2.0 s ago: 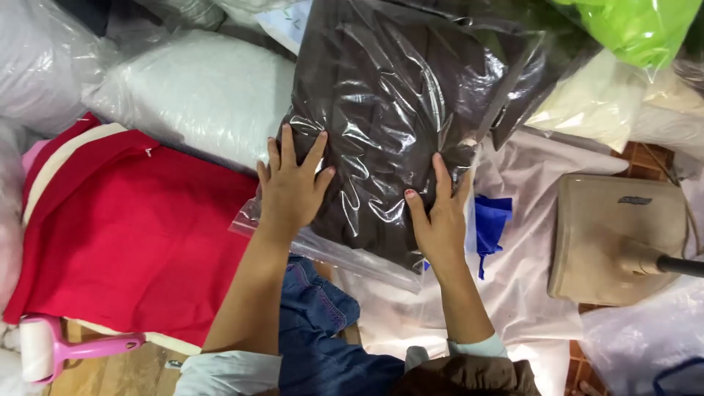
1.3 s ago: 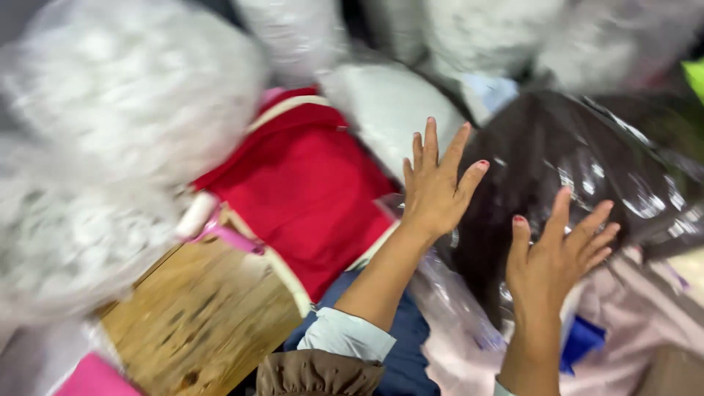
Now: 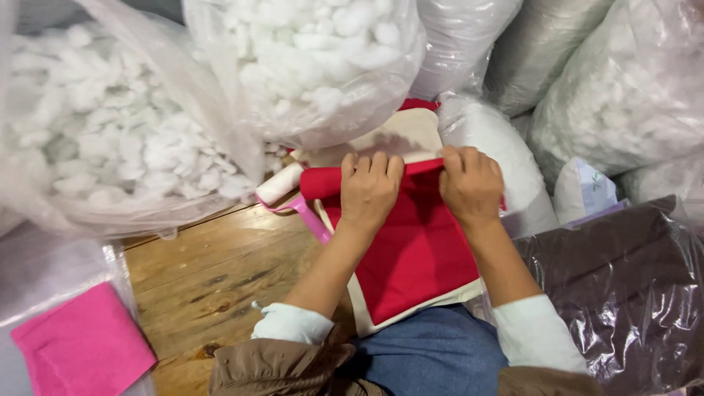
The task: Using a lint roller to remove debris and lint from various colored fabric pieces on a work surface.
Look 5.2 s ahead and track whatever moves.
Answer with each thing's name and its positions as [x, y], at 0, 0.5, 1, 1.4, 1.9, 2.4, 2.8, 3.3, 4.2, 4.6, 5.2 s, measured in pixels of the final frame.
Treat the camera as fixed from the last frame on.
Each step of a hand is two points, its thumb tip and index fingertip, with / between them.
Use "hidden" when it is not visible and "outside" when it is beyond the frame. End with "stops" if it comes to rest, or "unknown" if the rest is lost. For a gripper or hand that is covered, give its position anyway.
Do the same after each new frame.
red fabric cushion cover: [409, 236] outside [213, 361] [237, 298] [230, 288] [223, 286] [223, 285] [225, 285] [223, 287] stops
pink lint roller: [295, 200] [295, 200] [295, 200] [295, 200] [295, 200] [295, 200] [295, 200] [295, 200] [295, 200] [295, 200] [319, 185]
left hand: [389, 158]/[387, 175] outside [42, 310]/[56, 294] [90, 257]/[99, 251] [217, 295]/[188, 275] [235, 306]/[210, 283] [224, 308]/[200, 283] [224, 287]/[199, 266] [202, 259]/[177, 238] [218, 305]/[192, 284] [212, 315]/[189, 291]
right hand: [454, 159]/[449, 153] outside [262, 224]/[256, 213] [256, 180]/[259, 180] [234, 271]/[233, 239] [276, 273]/[271, 245] [267, 299]/[266, 263] [241, 287]/[248, 252] [230, 254]/[233, 221] [266, 268]/[264, 245] [342, 206]/[355, 192]

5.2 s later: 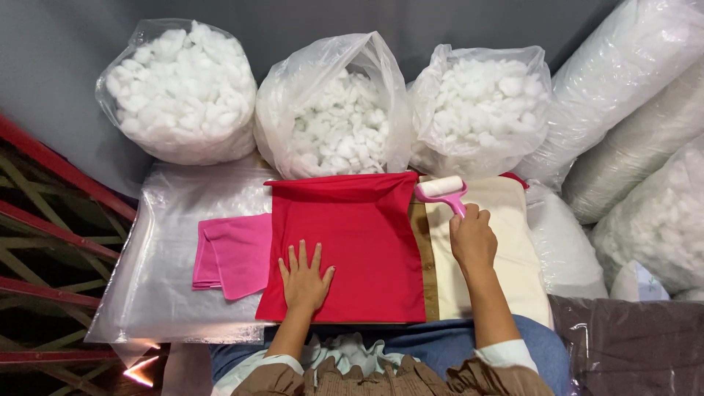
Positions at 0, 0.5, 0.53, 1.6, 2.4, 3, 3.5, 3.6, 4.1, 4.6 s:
pink lint roller: [449, 197] [397, 259] [405, 261] [413, 274] [426, 270] [399, 229] [381, 208] [378, 206] [396, 188] [415, 233]
left hand: [333, 266]/[319, 245] [317, 280]/[312, 260] [318, 279]/[313, 260] [327, 275]/[315, 255] [323, 281]/[306, 262] [332, 244]/[319, 225] [342, 219]/[335, 204] [337, 219]/[329, 206] [333, 211]/[326, 197] [322, 259]/[308, 239]
right hand: [459, 217]/[467, 213] [408, 266]/[409, 253] [415, 265]/[417, 253] [429, 281]/[427, 269] [439, 275]/[437, 263] [414, 238]/[412, 226] [394, 215]/[390, 205] [392, 211]/[388, 201] [410, 194]/[408, 184] [428, 238]/[428, 228]

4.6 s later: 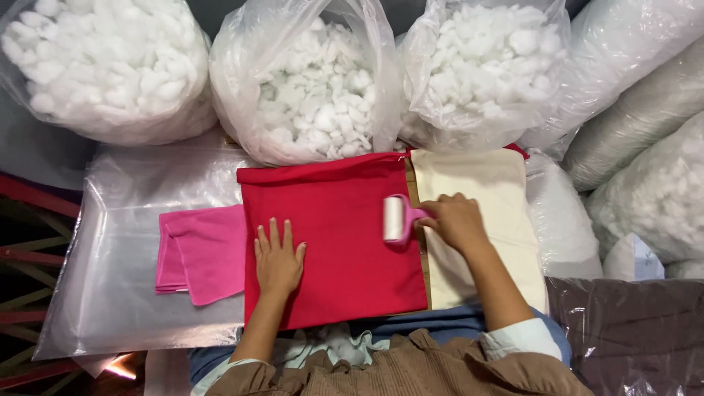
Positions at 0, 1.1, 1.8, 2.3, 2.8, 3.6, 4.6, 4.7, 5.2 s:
red fabric cushion cover: [330, 240] [319, 234] [323, 247] [327, 252] [328, 252] [338, 238] [343, 241] [345, 234] [346, 227]
pink lint roller: [406, 217] [397, 264] [405, 242] [428, 215] [429, 199] [484, 197] stops
left hand: [303, 245]/[286, 224] [319, 259]/[304, 236] [319, 256]/[303, 232] [297, 223]/[280, 206] [296, 199]/[288, 187] [372, 161]/[379, 151] [214, 141]/[211, 132] [227, 140]/[228, 132] [286, 183]/[276, 157]
right hand: [420, 222]/[420, 209] [419, 270]/[414, 255] [418, 248]/[419, 235] [440, 219]/[440, 207] [443, 200]/[442, 191] [395, 270]/[412, 239] [454, 145]/[449, 139] [440, 142]/[435, 137] [465, 177]/[471, 170]

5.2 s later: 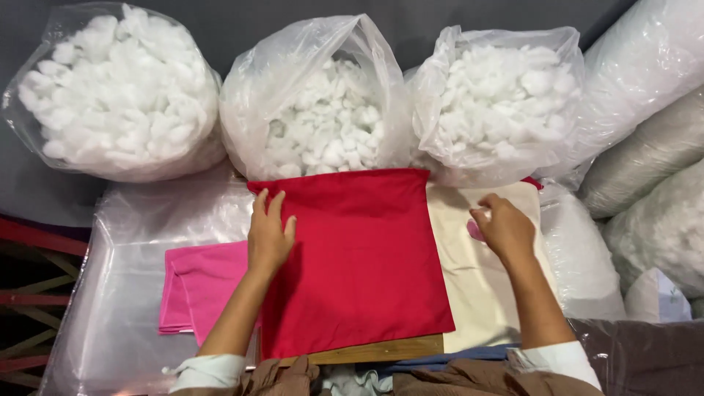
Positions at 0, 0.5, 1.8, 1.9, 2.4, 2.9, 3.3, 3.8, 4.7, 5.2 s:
red fabric cushion cover: [352, 264] [344, 260] [334, 260] [335, 260] [333, 261] [333, 263] [334, 263] [335, 266] [331, 271] [319, 263]
pink lint roller: [476, 229] [502, 224] [365, 317] [394, 312] [419, 337] [438, 301] [413, 270] [436, 243] [482, 233] [491, 237]
left hand: [291, 219]/[281, 193] [319, 275]/[299, 251] [320, 297]/[310, 273] [305, 300]/[292, 275] [297, 309]/[283, 283] [314, 306]/[298, 280] [319, 280]/[305, 255] [299, 265]/[287, 244] [367, 230]/[368, 208] [402, 188]/[404, 180]
right hand: [474, 213]/[481, 205] [518, 250]/[529, 246] [391, 323]/[381, 305] [418, 319]/[409, 301] [448, 344]/[435, 326] [462, 307]/[452, 291] [438, 276]/[430, 260] [458, 251]/[451, 237] [485, 256]/[485, 243] [399, 311]/[399, 306]

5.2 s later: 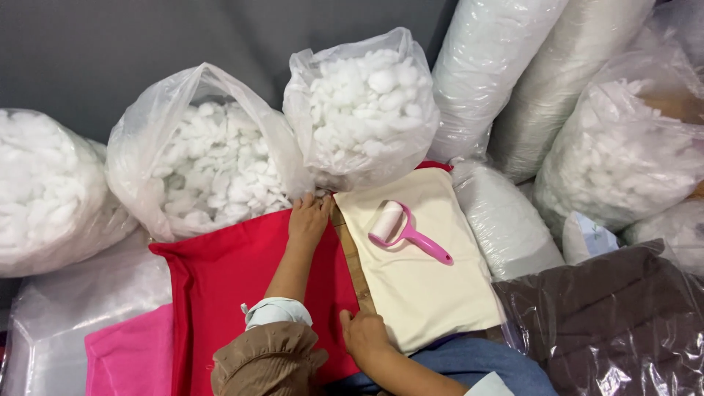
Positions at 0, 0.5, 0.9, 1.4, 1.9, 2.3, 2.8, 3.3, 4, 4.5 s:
red fabric cushion cover: [259, 303] [262, 307] [177, 358] [272, 301] [273, 295] [269, 292] [265, 289] stops
pink lint roller: [403, 230] [403, 230] [403, 230] [403, 230] [393, 229] [387, 221] [298, 265] [304, 294] [321, 324] [326, 342]
left hand: [324, 208]/[323, 200] [173, 254]/[186, 239] outside [160, 247]/[158, 247] [222, 286]/[205, 266] [241, 314]/[230, 299] [241, 293]/[227, 274] [246, 307]/[231, 290] [244, 337]/[228, 318] [261, 349]/[245, 326]
right hand: [353, 326]/[352, 321] [349, 287]/[343, 269] [361, 259]/[359, 258] [326, 188]/[323, 184] [397, 236]/[411, 219] [409, 238]/[418, 225] [324, 262]/[317, 249] [330, 291]/[321, 275] [351, 321]/[343, 304] [360, 334]/[342, 317]

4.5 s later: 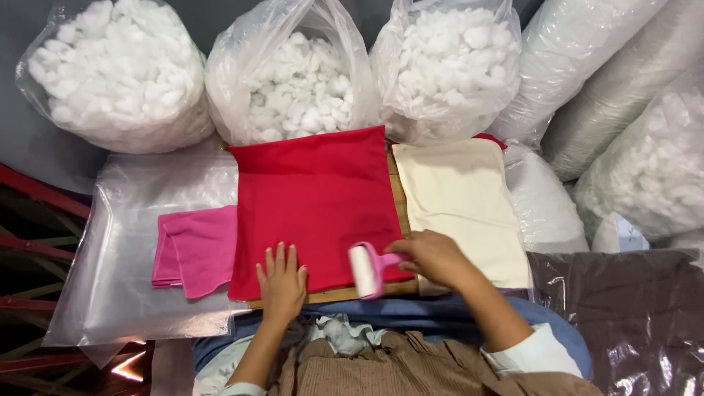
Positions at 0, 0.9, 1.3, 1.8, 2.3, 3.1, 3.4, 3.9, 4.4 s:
red fabric cushion cover: [316, 215] [314, 217] [315, 219] [315, 221] [317, 222] [317, 225] [318, 223] [330, 228] [338, 196]
pink lint roller: [375, 265] [412, 254] [415, 254] [413, 230] [405, 203] [383, 180] [445, 177] [455, 193] [455, 193]
left hand: [304, 267]/[292, 246] [287, 271]/[271, 250] [284, 270]/[272, 250] [288, 260]/[273, 241] [282, 234]/[268, 222] [303, 207]/[290, 192] [306, 175]/[300, 158] [349, 189]/[351, 187] [219, 112]/[223, 122]
right hand: [404, 267]/[390, 250] [434, 258]/[425, 245] [436, 255]/[424, 242] [432, 231]/[423, 219] [423, 207]/[418, 197] [404, 189]/[400, 177] [472, 192]/[467, 178] [397, 205]/[393, 169] [429, 125]/[420, 127]

